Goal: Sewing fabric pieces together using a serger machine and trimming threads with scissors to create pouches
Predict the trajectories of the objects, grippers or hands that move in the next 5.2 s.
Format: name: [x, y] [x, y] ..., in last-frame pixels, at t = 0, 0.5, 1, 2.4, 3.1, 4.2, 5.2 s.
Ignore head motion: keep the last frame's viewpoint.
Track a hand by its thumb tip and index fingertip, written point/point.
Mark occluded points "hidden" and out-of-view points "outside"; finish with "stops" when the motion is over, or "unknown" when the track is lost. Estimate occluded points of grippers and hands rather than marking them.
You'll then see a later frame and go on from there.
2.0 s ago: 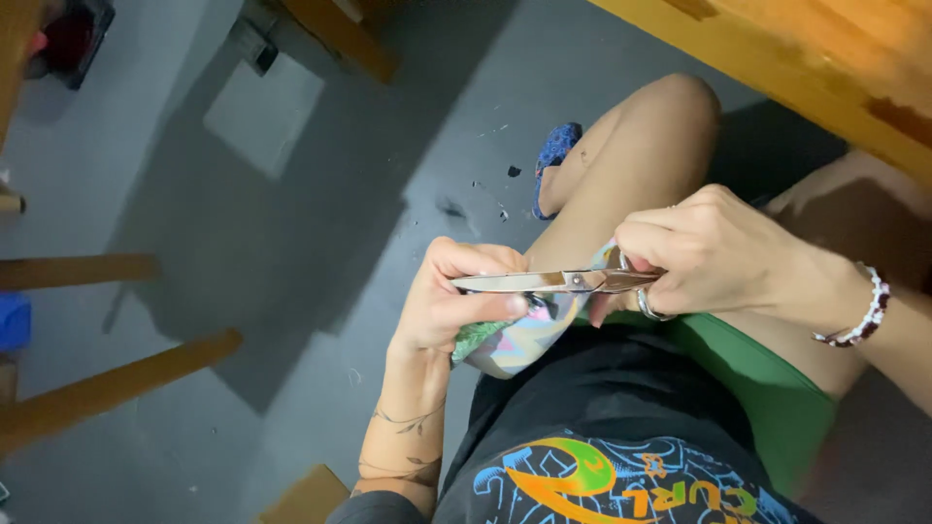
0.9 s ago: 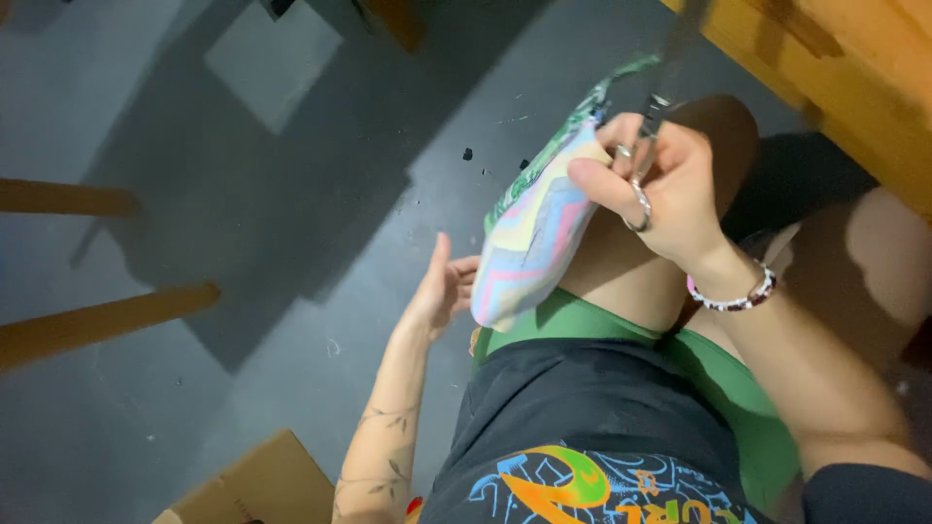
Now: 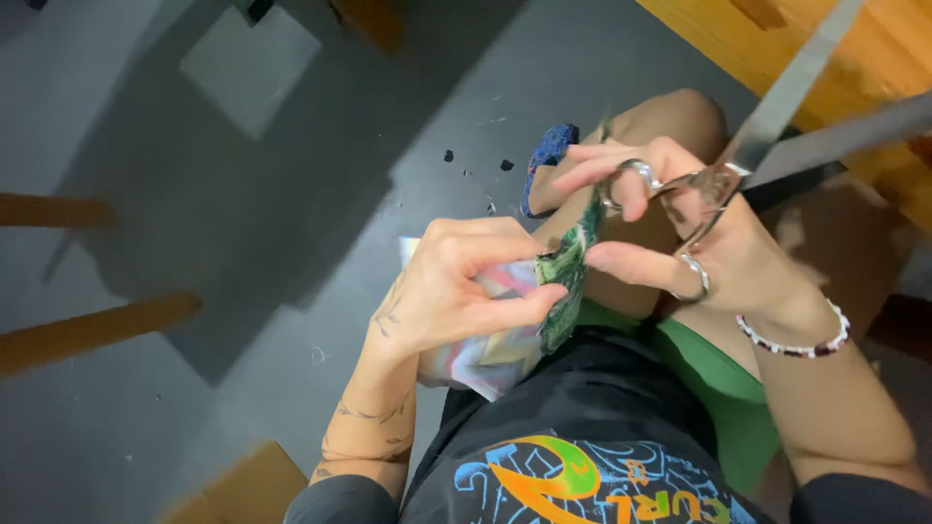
metal scissors: [728, 178] [738, 240] [671, 296] [735, 364] [713, 367] [702, 223] [670, 208]
leaf and chevron print fabric piece: [524, 313] [565, 315] [594, 323] [677, 328] [668, 328] [590, 317] [576, 315]
left hand: [563, 287]/[537, 276] [590, 293]/[579, 258] [633, 324]/[623, 300] [677, 370]/[671, 291] [664, 365]/[671, 293] [619, 307]/[613, 286] [596, 293]/[588, 287]
right hand: [602, 240]/[644, 219] [629, 294]/[681, 281] [679, 384]/[711, 310] [766, 432]/[818, 326] [745, 418]/[812, 346] [653, 293]/[698, 301] [642, 283]/[733, 292]

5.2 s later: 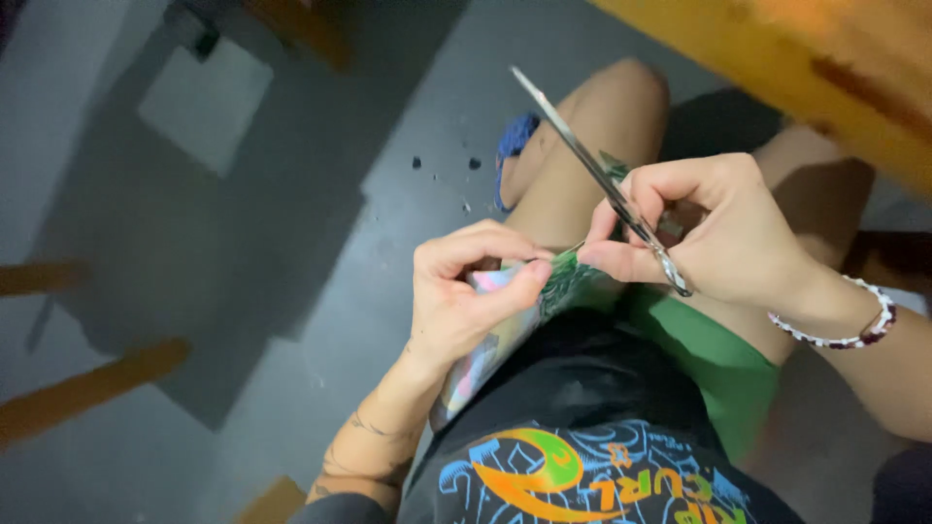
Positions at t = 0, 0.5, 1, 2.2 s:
metal scissors: [606, 183] [727, 53] outside hidden
leaf and chevron print fabric piece: [536, 298] [492, 301] [502, 239] [626, 271]
left hand: [552, 275]/[544, 271] [477, 271]/[471, 278] [430, 220]/[428, 218] [438, 239]/[410, 224]

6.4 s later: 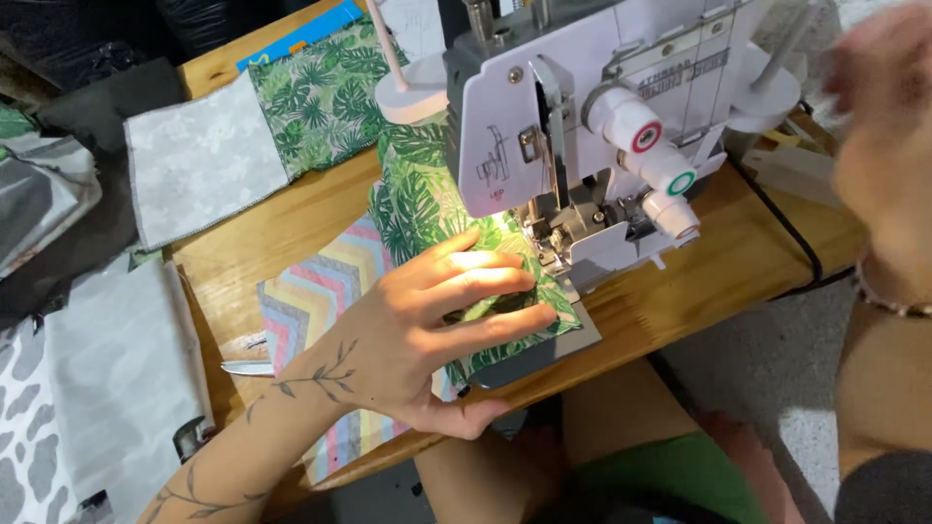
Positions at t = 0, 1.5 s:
leaf and chevron print fabric piece: [400, 255] [427, 257]
left hand: [506, 400]/[548, 321] [470, 377]/[504, 332]
right hand: [849, 36]/[823, 93] [724, 200]/[748, 192]

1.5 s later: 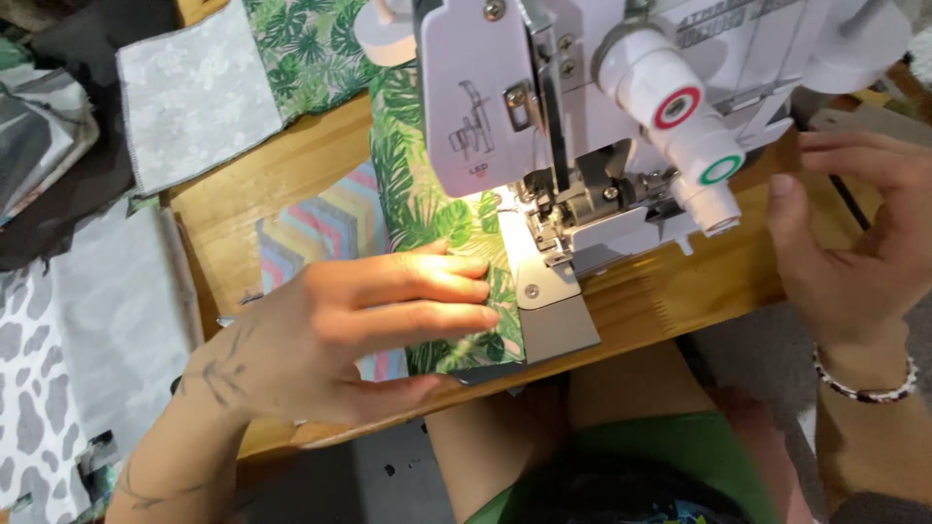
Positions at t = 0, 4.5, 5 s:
leaf and chevron print fabric piece: [400, 233] [362, 224] [361, 226]
left hand: [442, 376]/[486, 326] [483, 394]/[518, 309] [486, 394]/[521, 309]

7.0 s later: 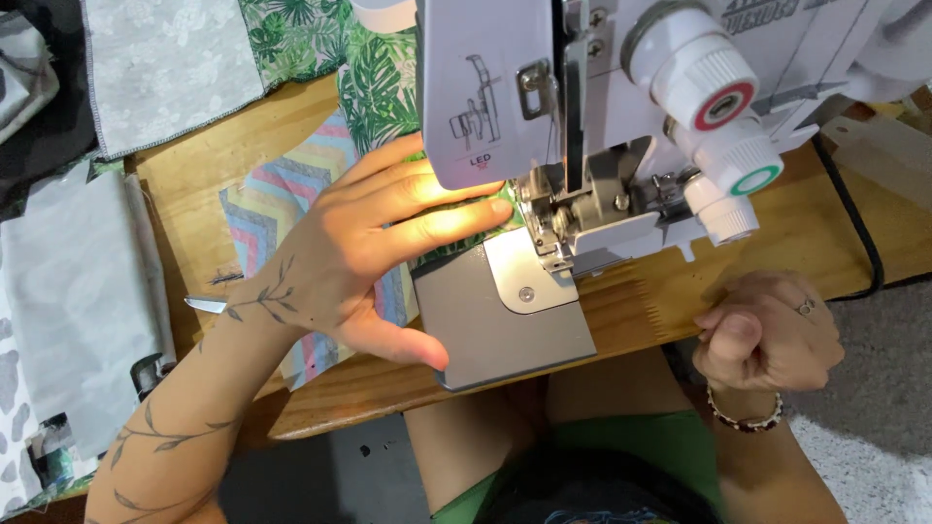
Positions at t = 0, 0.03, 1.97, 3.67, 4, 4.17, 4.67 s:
leaf and chevron print fabric piece: [342, 167] [341, 169] [375, 313] [482, 386] [448, 371] [449, 374] [491, 375]
left hand: [442, 368]/[500, 215] [444, 366]/[499, 213] [375, 271]/[449, 238] [565, 380]/[564, 299] [565, 379]/[572, 302] [561, 381]/[570, 303] [535, 373]/[570, 334]
right hand: [744, 313]/[708, 318] [744, 313]/[708, 317] [431, 504]/[413, 445] unknown

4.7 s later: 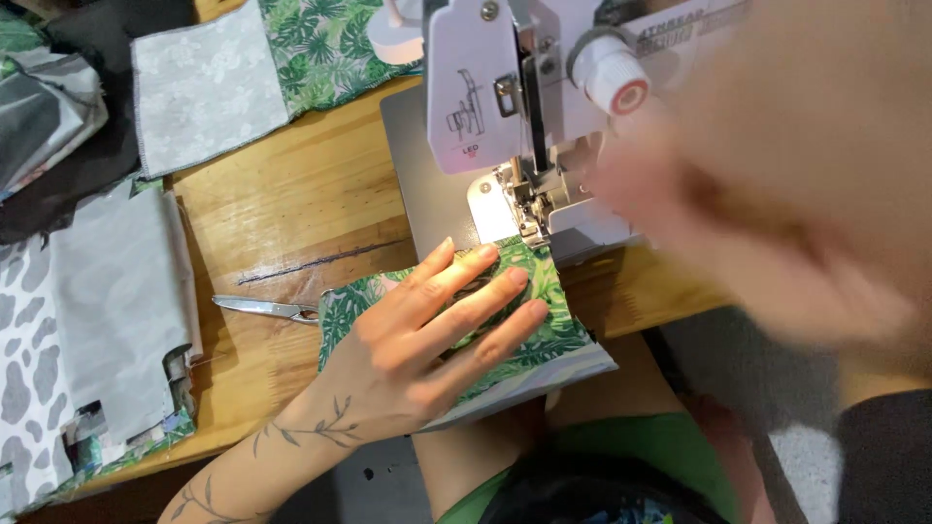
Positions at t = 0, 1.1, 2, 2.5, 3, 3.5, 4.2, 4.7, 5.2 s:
leaf and chevron print fabric piece: [473, 338] [498, 354] [514, 327] [486, 309] [483, 310] [493, 395] [487, 382] [487, 371] [482, 363]
left hand: [510, 336]/[538, 303] [503, 341]/[527, 275] [501, 337]/[525, 290] [508, 331]/[534, 303] [495, 335]/[530, 306] [518, 348]/[530, 286] [509, 326]/[517, 258] [514, 321]/[508, 230] [511, 317]/[499, 205]

